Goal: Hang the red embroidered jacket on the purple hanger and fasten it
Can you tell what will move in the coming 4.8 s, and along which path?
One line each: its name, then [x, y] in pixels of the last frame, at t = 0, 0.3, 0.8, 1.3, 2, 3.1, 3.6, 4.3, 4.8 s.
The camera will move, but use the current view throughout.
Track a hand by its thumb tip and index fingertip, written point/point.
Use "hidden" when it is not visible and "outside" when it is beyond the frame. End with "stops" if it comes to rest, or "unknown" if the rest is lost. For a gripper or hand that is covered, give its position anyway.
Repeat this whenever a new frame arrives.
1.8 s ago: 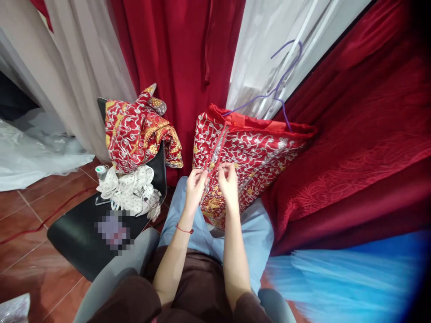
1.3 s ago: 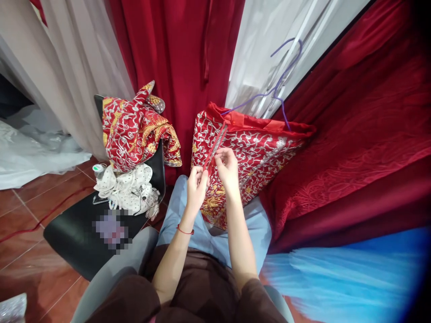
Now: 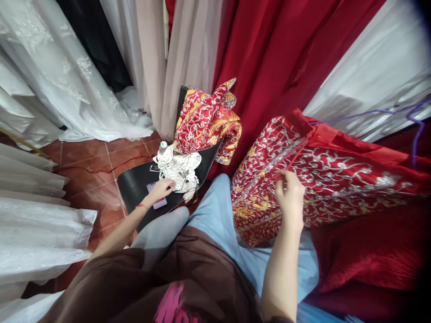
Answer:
red embroidered skirt with drawstring: [306, 179] [305, 180] [315, 180] [311, 185] [299, 184] [296, 187] [288, 176] [303, 180] [300, 183]
left hand: [177, 188]/[177, 188] [156, 191]/[156, 187] [245, 189]/[243, 171] [278, 173]/[275, 176] [263, 151]/[261, 150] [318, 140]/[308, 139] [302, 123]/[296, 127] [330, 121]/[319, 127] [323, 155]/[309, 155]
right hand: [281, 180]/[274, 172] [277, 180]/[270, 173] [276, 176]/[271, 172] [289, 175]/[287, 169] [386, 193]/[385, 187] [311, 136]/[314, 141] [329, 137]/[327, 139] [349, 131]/[321, 139] [315, 148]/[306, 143]

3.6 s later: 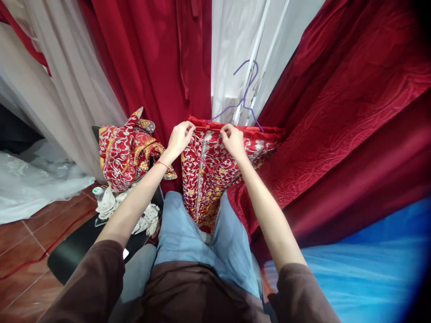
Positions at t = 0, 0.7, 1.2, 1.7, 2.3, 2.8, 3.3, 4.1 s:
red embroidered skirt with drawstring: [212, 170] [214, 171] [215, 173] [215, 171] [215, 170] [224, 178] [228, 174] [224, 178]
left hand: [198, 129]/[197, 133] [203, 125]/[204, 130] [215, 148]/[211, 150] [200, 127]/[198, 132] [190, 123]/[189, 124] [201, 126]/[199, 123] [198, 119]/[197, 119] [194, 120]/[195, 127]
right hand: [220, 132]/[220, 134] [216, 129]/[209, 138] [210, 145]/[205, 142] [218, 136]/[215, 137] [232, 130]/[230, 128] [265, 143]/[268, 135] [279, 132]/[281, 136] [265, 129]/[263, 138]

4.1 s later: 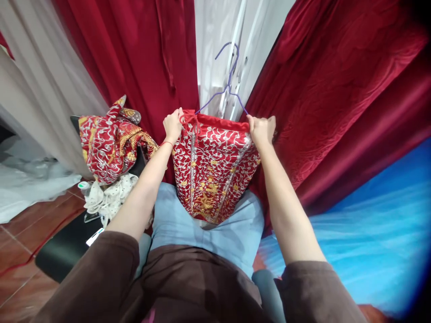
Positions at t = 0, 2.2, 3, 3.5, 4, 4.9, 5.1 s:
red and gold embroidered jacket: [113, 144] [125, 150] [130, 150] [150, 151] [159, 155] [188, 120] [199, 113]
red embroidered skirt with drawstring: [213, 166] [218, 165] [218, 165] [217, 167] [227, 159] [212, 148] [212, 148]
purple wire hanger: [228, 88] [228, 88] [228, 88] [228, 88] [228, 88] [231, 77] [226, 75]
left hand: [180, 109]/[182, 116] [161, 132]/[155, 135] [106, 153]/[107, 138] [156, 121]/[153, 103] [156, 117]/[146, 113] [210, 114]/[198, 117] [217, 112]/[201, 117]
right hand: [248, 116]/[248, 125] [229, 109]/[227, 106] [163, 132]/[158, 123] [173, 129]/[179, 109] [187, 120]/[191, 122] [241, 102]/[241, 107] [242, 106]/[240, 119]

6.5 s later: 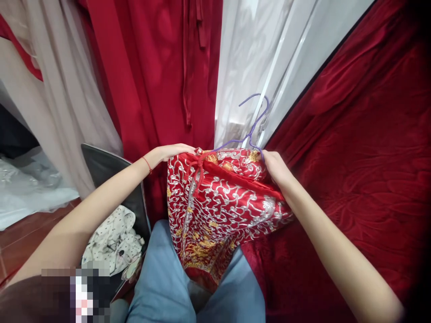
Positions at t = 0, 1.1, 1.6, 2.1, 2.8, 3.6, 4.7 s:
red and gold embroidered jacket: [232, 163] [227, 158] [224, 153] [213, 150] [231, 159] [249, 160] [191, 179]
left hand: [196, 155]/[200, 157] [196, 143]/[194, 141] [186, 132]/[187, 128] [189, 122]/[185, 112] [236, 146]/[228, 140] [236, 144]/[244, 141] [252, 156]/[231, 148]
right hand: [255, 150]/[262, 163] [248, 153]/[266, 167] [253, 151]/[271, 167] [269, 145]/[260, 163] [267, 154]/[258, 169] [313, 165]/[304, 177] [253, 184]/[269, 189]

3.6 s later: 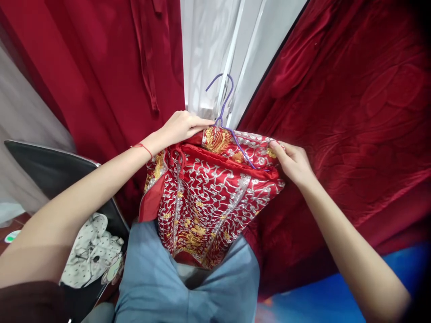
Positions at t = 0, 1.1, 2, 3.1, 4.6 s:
red and gold embroidered jacket: [219, 144] [164, 170] [160, 169] [162, 172] [167, 174]
red embroidered skirt with drawstring: [209, 202] [209, 202] [209, 202] [207, 211] [209, 212]
left hand: [205, 128]/[214, 125] [222, 140]/[202, 133] [215, 139]/[199, 137] [258, 164]/[249, 162] [261, 188]/[246, 172]
right hand: [270, 143]/[265, 154] [224, 166]/[238, 169] [259, 135]/[259, 134] [249, 165]/[243, 168] [297, 213]/[289, 208]

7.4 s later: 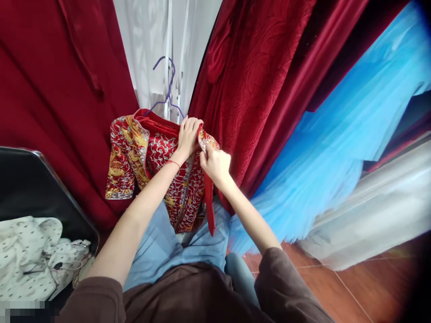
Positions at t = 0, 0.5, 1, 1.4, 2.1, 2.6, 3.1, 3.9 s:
red and gold embroidered jacket: [131, 151] [159, 142] [186, 166] [181, 132] [165, 155] [163, 160] [165, 161] [167, 167]
red embroidered skirt with drawstring: [178, 184] [175, 212] stops
left hand: [204, 134]/[205, 123] [148, 136]/[142, 124] [130, 114]/[129, 123] [152, 101]/[149, 115] [156, 142]/[151, 148] [174, 133]/[169, 140] [128, 120]/[127, 119] [127, 116]/[122, 130]
right hand: [205, 150]/[207, 151] [194, 149]/[196, 148] [205, 131]/[205, 130] [213, 120]/[207, 123] [171, 155]/[172, 160] [169, 148]/[172, 154] [193, 133]/[195, 123] [197, 132]/[204, 137]

